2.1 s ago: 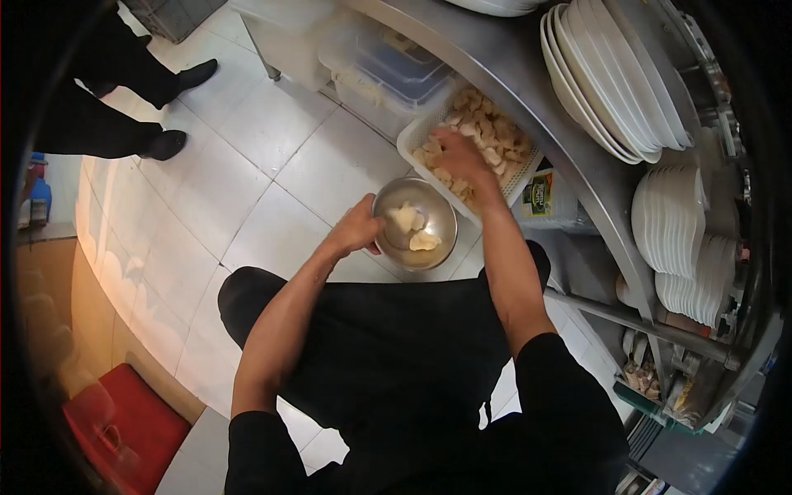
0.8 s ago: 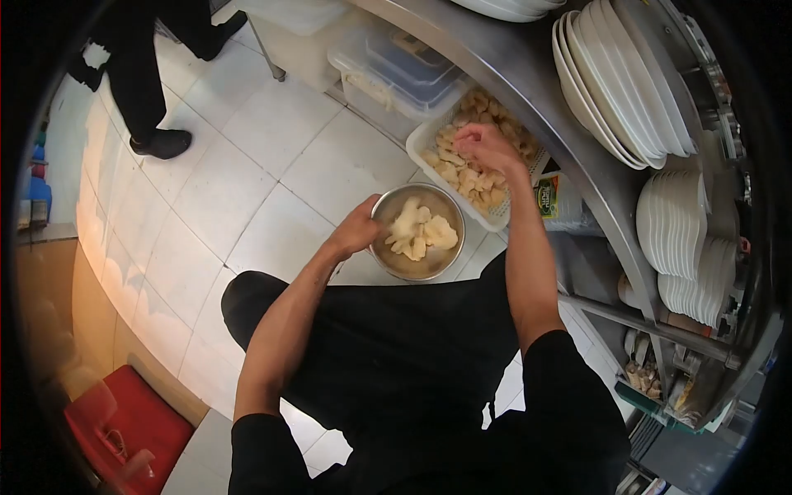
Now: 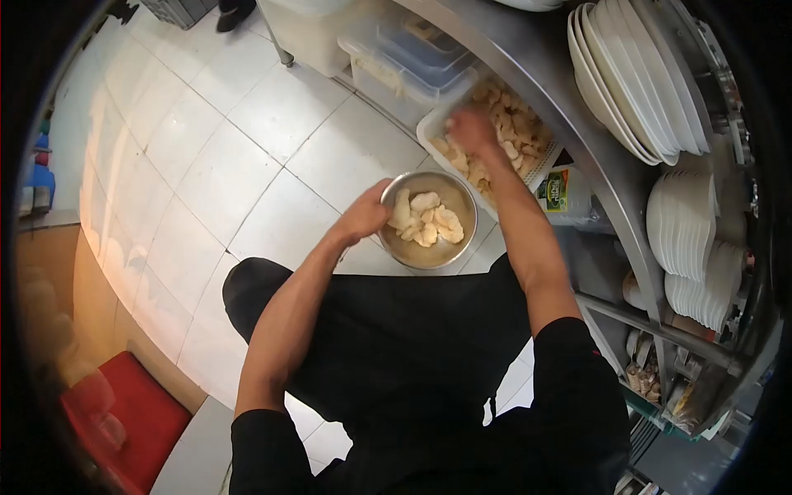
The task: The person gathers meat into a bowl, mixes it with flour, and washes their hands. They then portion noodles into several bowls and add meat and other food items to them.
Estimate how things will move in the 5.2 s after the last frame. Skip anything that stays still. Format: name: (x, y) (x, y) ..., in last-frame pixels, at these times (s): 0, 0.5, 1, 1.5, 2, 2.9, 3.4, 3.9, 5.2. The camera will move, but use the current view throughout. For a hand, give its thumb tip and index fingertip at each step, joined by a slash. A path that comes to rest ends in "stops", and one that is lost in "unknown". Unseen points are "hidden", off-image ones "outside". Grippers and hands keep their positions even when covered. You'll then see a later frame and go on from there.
small steel bowl for meat: (427, 219) (422, 209) (423, 218) (658, 440) (747, 398) (749, 362) stops
small steel bowl for noodles: hidden hidden hidden (733, 422) (733, 422) (733, 422) (716, 424) (711, 433) hidden
pale meat piece: (455, 139) (437, 166) (431, 236) hidden hidden hidden hidden hidden hidden
left hand: (388, 210)/(402, 187) (388, 209)/(399, 188) (393, 214)/(410, 185) (532, 455)/(482, 390) outside (623, 494)/(596, 475) outside/(624, 486) outside unknown
right hand: (455, 124)/(458, 120) (440, 165)/(433, 155) (489, 178)/(489, 176) (671, 474)/(673, 461) unknown

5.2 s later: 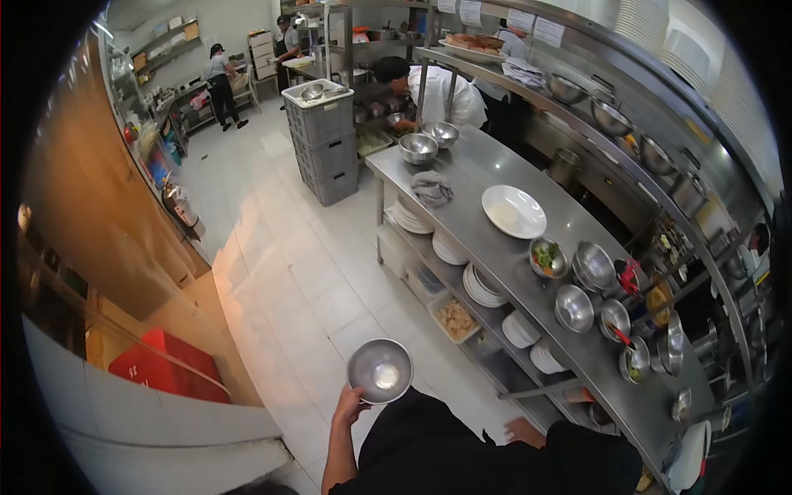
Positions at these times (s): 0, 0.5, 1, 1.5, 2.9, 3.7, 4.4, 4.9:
small steel bowl for noodles: (380, 370) (492, 460) outside (625, 494) (626, 493) (632, 489) stops
large steel bowl of noodles: hidden (656, 482) (645, 485) (641, 483) (645, 480) (636, 479) (632, 480) (629, 483)
left hand: (365, 389)/(365, 381) (471, 473)/(471, 457) outside outside/(614, 490) outside/(617, 492) (626, 491)/(623, 486) stops
right hand: (503, 422)/(503, 426) (560, 472)/(560, 478) (639, 483)/(643, 478) (653, 480)/(655, 477) outside/(630, 492) (651, 480)/(654, 477) (650, 482)/(652, 480) (645, 481)/(642, 482)

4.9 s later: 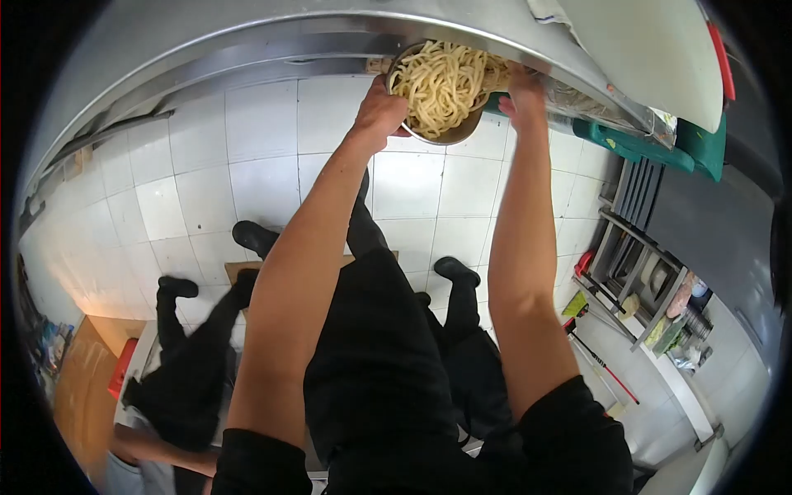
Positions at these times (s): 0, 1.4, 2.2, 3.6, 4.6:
small steel bowl for noodles: (436, 94) (398, 64) (388, 44) (512, 50) (516, 48)
large steel bowl of noodles: (493, 69) (455, 36) stops
bunch of thick yellow noodles: (441, 85) (424, 66) (381, 39) (546, 69) (545, 64)
left hand: (407, 102)/(402, 84) (352, 47)/(360, 51) (356, 47)/(369, 30) (498, 29)/(487, 31) (500, 36)/(486, 33)
right hand: (500, 59)/(507, 63) (376, 38)/(395, 36) (425, 20)/(439, 39) (526, 13)/(543, 6) (510, 49)/(523, 32)

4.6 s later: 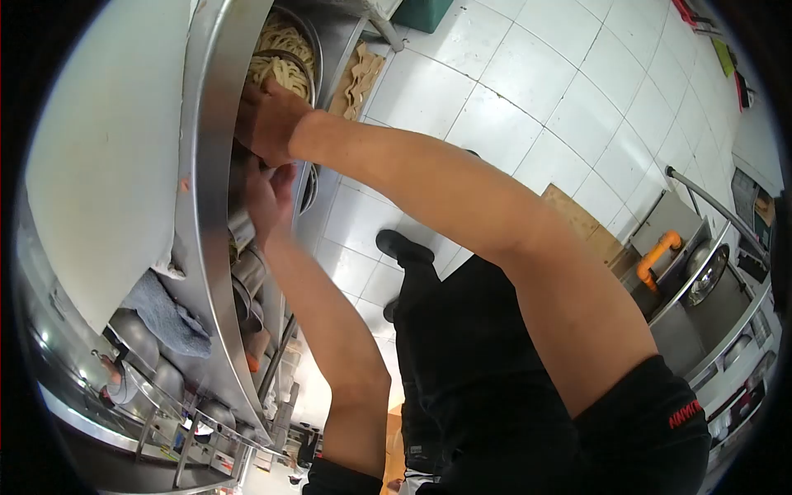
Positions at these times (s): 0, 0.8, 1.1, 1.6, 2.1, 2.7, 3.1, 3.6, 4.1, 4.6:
small steel bowl for noodles: (272, 99) (307, 232) (310, 232) (352, 216) (342, 175) (336, 187) (333, 181) (325, 195) (323, 188) (329, 193)
large steel bowl of noodles: (287, 43) (283, 133) (278, 144) (272, 160) (285, 146) stops
bunch of thick yellow noodles: (280, 74) (307, 227) (308, 228) (350, 213) (327, 193) (334, 184) (313, 188) (324, 196) (318, 197) (305, 200)
left hand: (251, 146)/(258, 139) (315, 266)/(311, 249) (314, 263)/(308, 248) (349, 251)/(347, 231) (352, 213)/(344, 192) (340, 226)/(330, 203) (337, 217)/(332, 199) (328, 228)/(316, 206) (327, 224)/(321, 201) (333, 229)/(322, 205)
right hand: (258, 144)/(240, 120) (271, 96)/(262, 82) (281, 131)/(274, 118) (294, 128)/(291, 120) (331, 191)/(323, 192) (264, 138)/(258, 115) (333, 222)/(318, 215) (267, 134)/(262, 121) (265, 129)/(262, 119) (324, 230)/(315, 222)

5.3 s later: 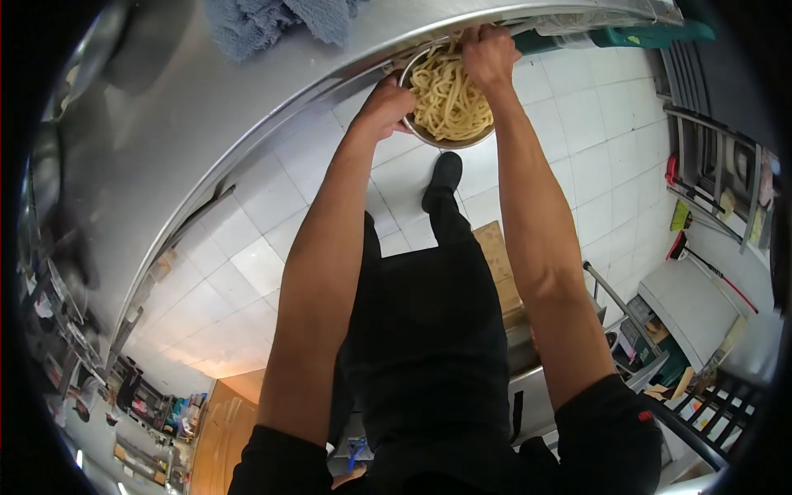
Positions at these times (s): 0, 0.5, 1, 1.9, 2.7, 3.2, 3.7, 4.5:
small steel bowl for noodles: (449, 97) (445, 101) (417, 119) (281, 339) (125, 418) (97, 413) (67, 366) (59, 365)
large steel bowl of noodles: (475, 29) (475, 29) (447, 48) (273, 190) hidden hidden hidden hidden
bunch of thick yellow noodles: (448, 94) (449, 100) (418, 116) (250, 384) (124, 436) (97, 423) (67, 374) (60, 374)
left hand: (414, 102)/(416, 85) (409, 115)/(413, 99) (383, 137)/(386, 116) (289, 320)/(288, 288) (146, 390)/(139, 378) (111, 390)/(108, 382) (73, 340)/(70, 333) (59, 331)/(60, 329)
right hand: (470, 23)/(471, 30) (456, 69)/(450, 46) outside (246, 309)/(248, 303) (129, 392)/(129, 393) (99, 383)/(98, 385) (54, 352)/(53, 351) (47, 344)/(45, 343)

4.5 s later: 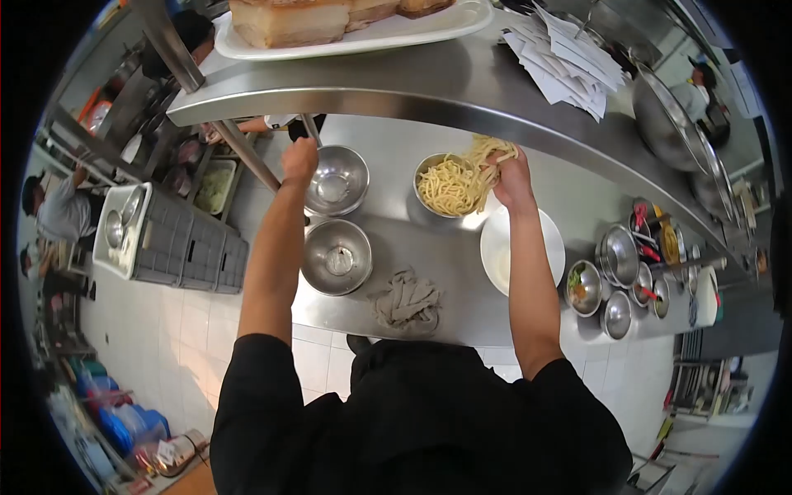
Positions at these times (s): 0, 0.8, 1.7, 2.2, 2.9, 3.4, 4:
steel mixing bowl: (334, 179) (331, 165) (422, 230) (423, 247) (428, 241) (426, 239) (439, 250)
handful of yellow noodles: (489, 157) (472, 144) (421, 243) (418, 254) (425, 248) (422, 252) (435, 254)
small handful of yellow noodles: hidden hidden hidden (468, 145) (478, 143) (425, 233) hidden
left hand: (309, 147)/(309, 150) (320, 138)/(324, 131) (390, 248)/(391, 250) (401, 267)/(404, 266) (409, 261)/(405, 262) (409, 261)/(395, 246) (411, 261)/(406, 250)
right hand: (489, 153)/(491, 143) (483, 131)/(485, 119) (438, 196)/(427, 179) (480, 142)/(478, 136) (491, 134)/(488, 124) (438, 235)/(431, 220) (465, 183)/(458, 172)

